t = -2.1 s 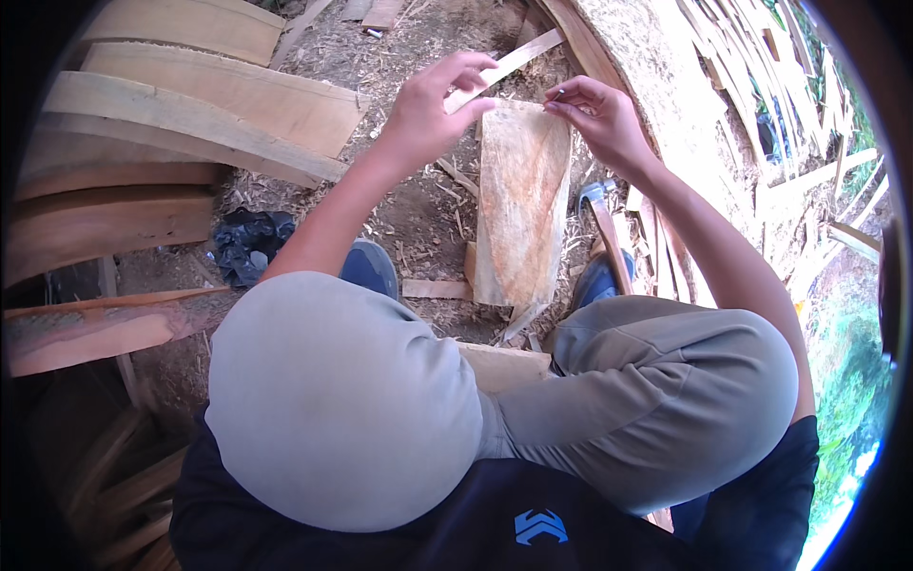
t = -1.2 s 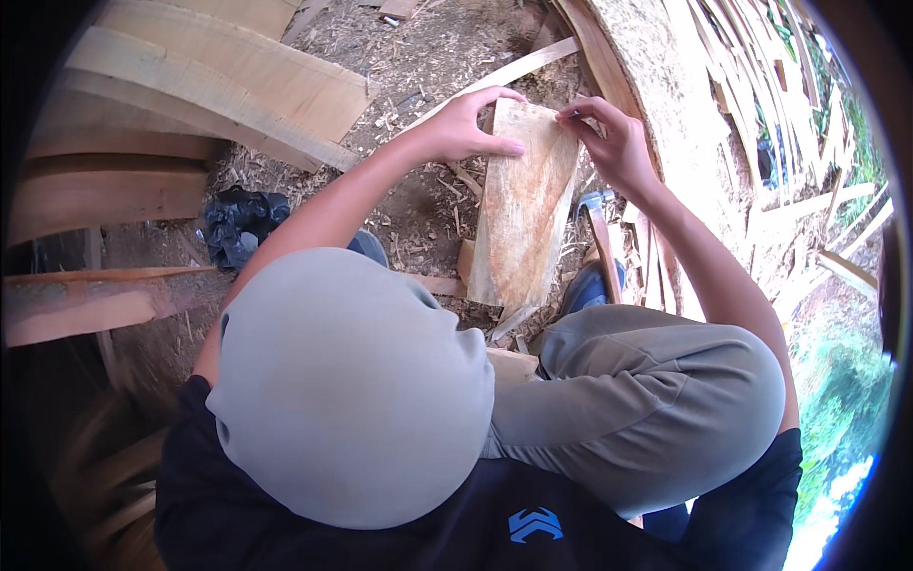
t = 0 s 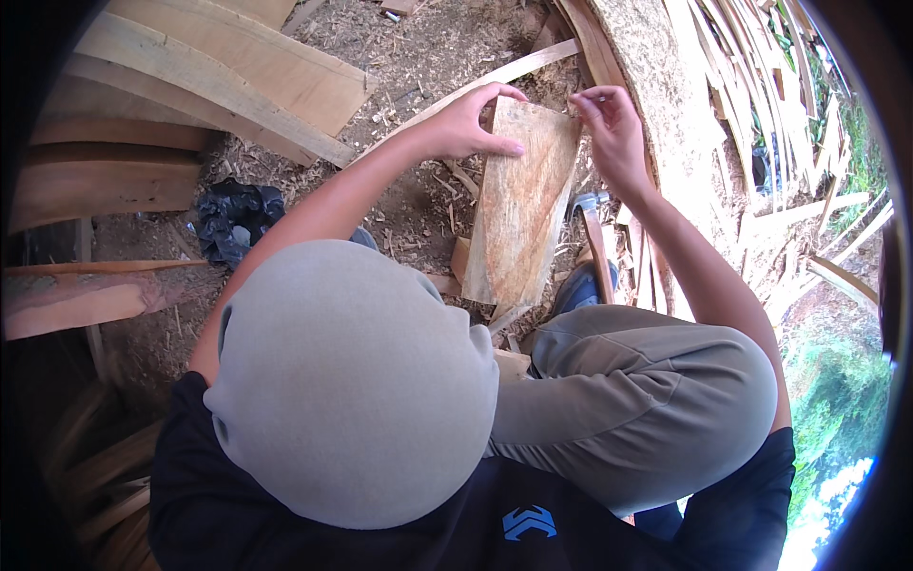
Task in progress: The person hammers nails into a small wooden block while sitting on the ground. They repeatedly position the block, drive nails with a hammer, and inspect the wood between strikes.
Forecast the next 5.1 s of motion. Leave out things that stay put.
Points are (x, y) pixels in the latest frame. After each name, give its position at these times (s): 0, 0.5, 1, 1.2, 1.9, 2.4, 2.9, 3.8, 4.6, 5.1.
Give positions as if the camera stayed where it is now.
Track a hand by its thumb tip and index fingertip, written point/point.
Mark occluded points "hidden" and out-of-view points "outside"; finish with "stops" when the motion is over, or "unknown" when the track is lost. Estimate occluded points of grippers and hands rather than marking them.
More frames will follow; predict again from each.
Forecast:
claw hammer with wooden handle: (593, 234) (593, 234) (593, 234) (593, 234) (593, 234) (593, 234) (593, 234) (630, 224) (638, 161) (654, 157)
small metal nail: (579, 98) (577, 97) (556, 111) (556, 114) (554, 118) (570, 121) (584, 130) (544, 108) (558, 117) (561, 117)
left hand: (525, 155)/(523, 105) (524, 154)/(520, 104) (524, 153)/(521, 103) (525, 153)/(521, 103) (523, 147)/(531, 89) (567, 131)/(565, 116) (575, 129)/(584, 121) (541, 110)/(542, 102) (556, 119)/(559, 110) (559, 120)/(561, 112)
right hand: (579, 100)/(581, 96) (585, 90)/(583, 93) (560, 111)/(560, 103) (560, 115)/(560, 106) (561, 119)/(558, 110) (565, 129)/(577, 94) (621, 208)/(646, 169) (621, 247)/(623, 237) (644, 207)/(650, 185) (648, 206)/(655, 186)

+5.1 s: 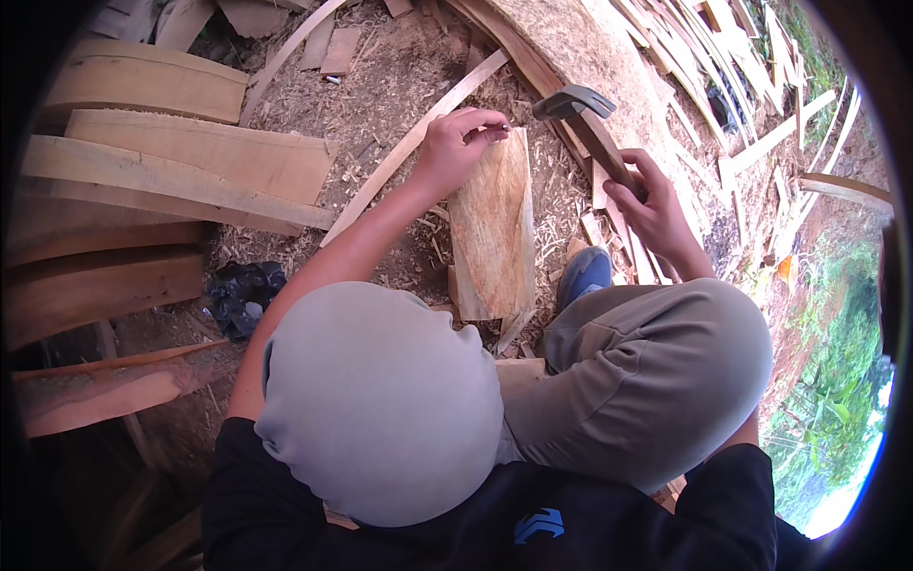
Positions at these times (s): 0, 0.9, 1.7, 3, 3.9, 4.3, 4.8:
claw hammer with wooden handle: (596, 138) (586, 142) (574, 141) (568, 153) (629, 113) (604, 122) (565, 145)
right hand: (607, 186)/(610, 164) (598, 190)/(601, 169) (594, 188)/(595, 147) (594, 191)/(591, 154) (619, 172)/(618, 141) (612, 177)/(606, 151) (601, 184)/(596, 162)

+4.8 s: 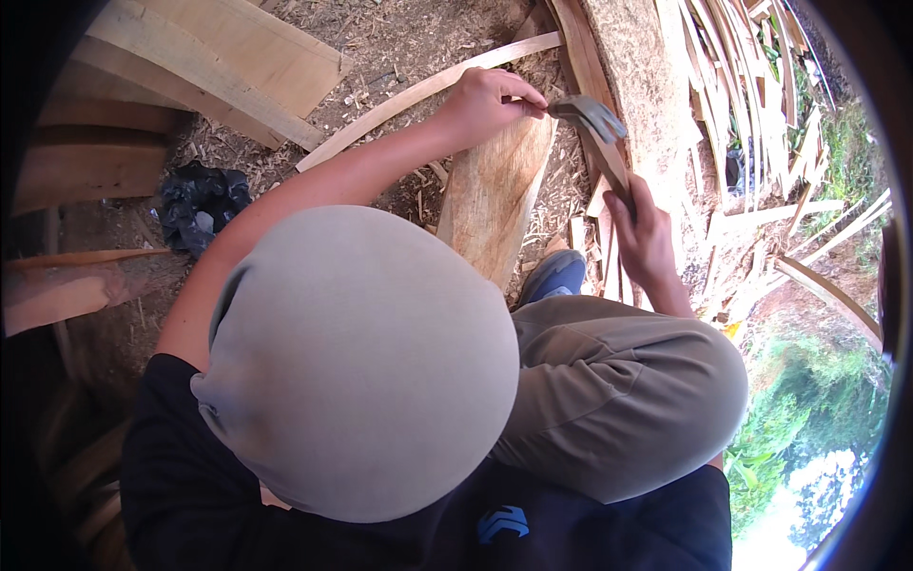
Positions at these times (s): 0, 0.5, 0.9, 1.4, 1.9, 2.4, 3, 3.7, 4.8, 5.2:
claw hammer with wooden handle: (605, 148) (650, 142) (688, 162) (612, 155) (649, 152) (608, 149) (634, 147) (612, 146) (671, 135) (660, 150)
left hand: (539, 113)/(546, 106) (543, 111)/(550, 107) (542, 112)/(551, 107) (542, 113)/(551, 110) (542, 116)/(550, 110) (531, 113)/(542, 112) (522, 97)/(513, 59) (494, 183)/(456, 142) (494, 201)/(471, 156) (494, 203)/(471, 160)
right hand: (621, 198)/(622, 176) (636, 191)/(638, 172) (653, 203)/(651, 187) (624, 200)/(626, 191) (636, 199)/(636, 190) (622, 196)/(625, 185) (621, 207)/(625, 186) (630, 198)/(618, 188) (660, 199)/(644, 189) (660, 211)/(642, 194)

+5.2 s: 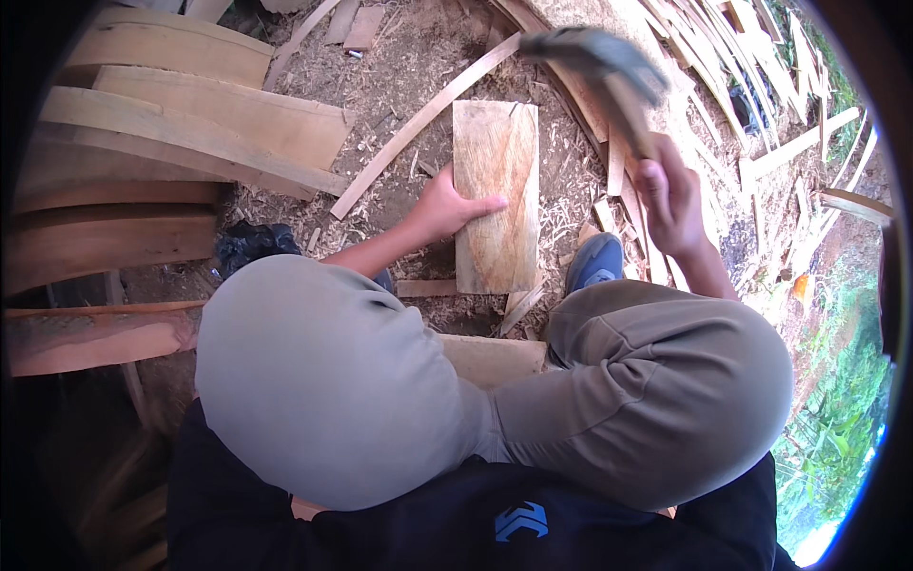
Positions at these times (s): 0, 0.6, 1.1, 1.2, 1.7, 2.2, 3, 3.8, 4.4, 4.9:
claw hammer with wooden handle: (621, 100) (624, 101) (572, 133) (572, 118) (583, 113) (614, 114) (563, 122) (665, 73) (558, 118) (577, 105)
right hand: (639, 156)/(626, 149) (630, 159)/(624, 155) (610, 163)/(613, 162) (608, 155)/(611, 161) (616, 154)/(614, 164) (631, 158)/(626, 161) (596, 153)/(602, 168) (647, 130)/(634, 147) (597, 150)/(603, 168) (606, 142)/(610, 156)

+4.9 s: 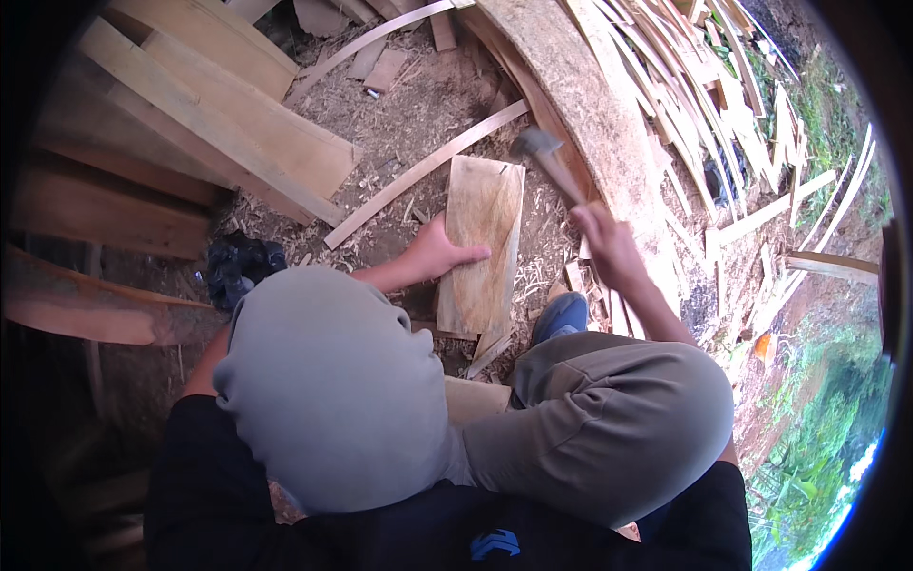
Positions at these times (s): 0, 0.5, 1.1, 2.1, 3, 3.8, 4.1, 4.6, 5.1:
claw hammer with wooden handle: (558, 173) (565, 152) (634, 115) (658, 148) (622, 91) (523, 180) (597, 143) (548, 191) (539, 200)
right hand: (579, 208)/(580, 220) (575, 195)/(571, 223) (633, 183)/(606, 205) (626, 202)/(596, 211) (631, 143)/(613, 185) (557, 200)/(563, 224) (606, 186)/(590, 214) (581, 205)/(575, 227) (561, 225)/(563, 246)

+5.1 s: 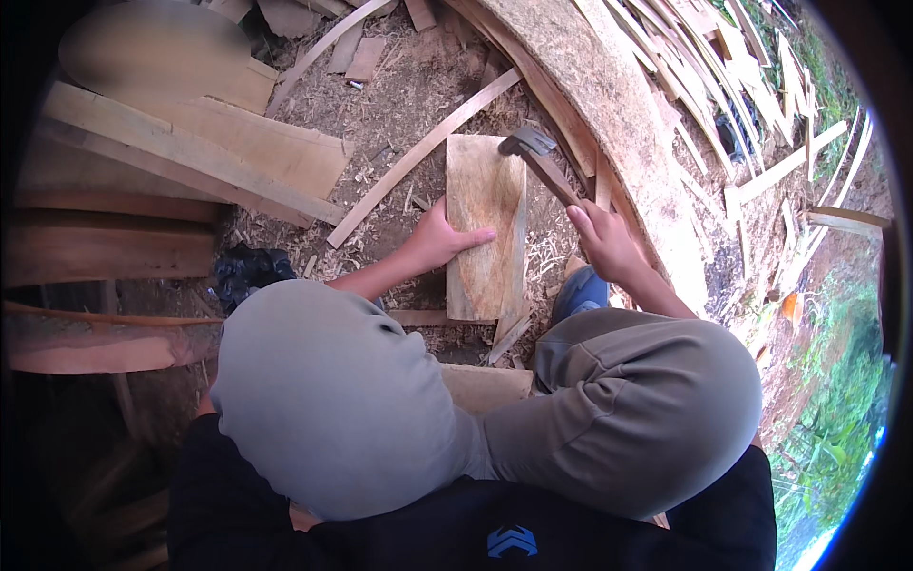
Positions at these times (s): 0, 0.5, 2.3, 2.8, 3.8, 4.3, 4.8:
claw hammer with wooden handle: (549, 171) (552, 159) (554, 165) (539, 162) (579, 125) (564, 124) (584, 124)
right hand: (574, 197)/(580, 219) (584, 182)/(586, 207) (586, 187)/(591, 218) (571, 192)/(578, 211) (612, 163)/(607, 190) (597, 165)/(594, 191) (604, 173)/(594, 192)

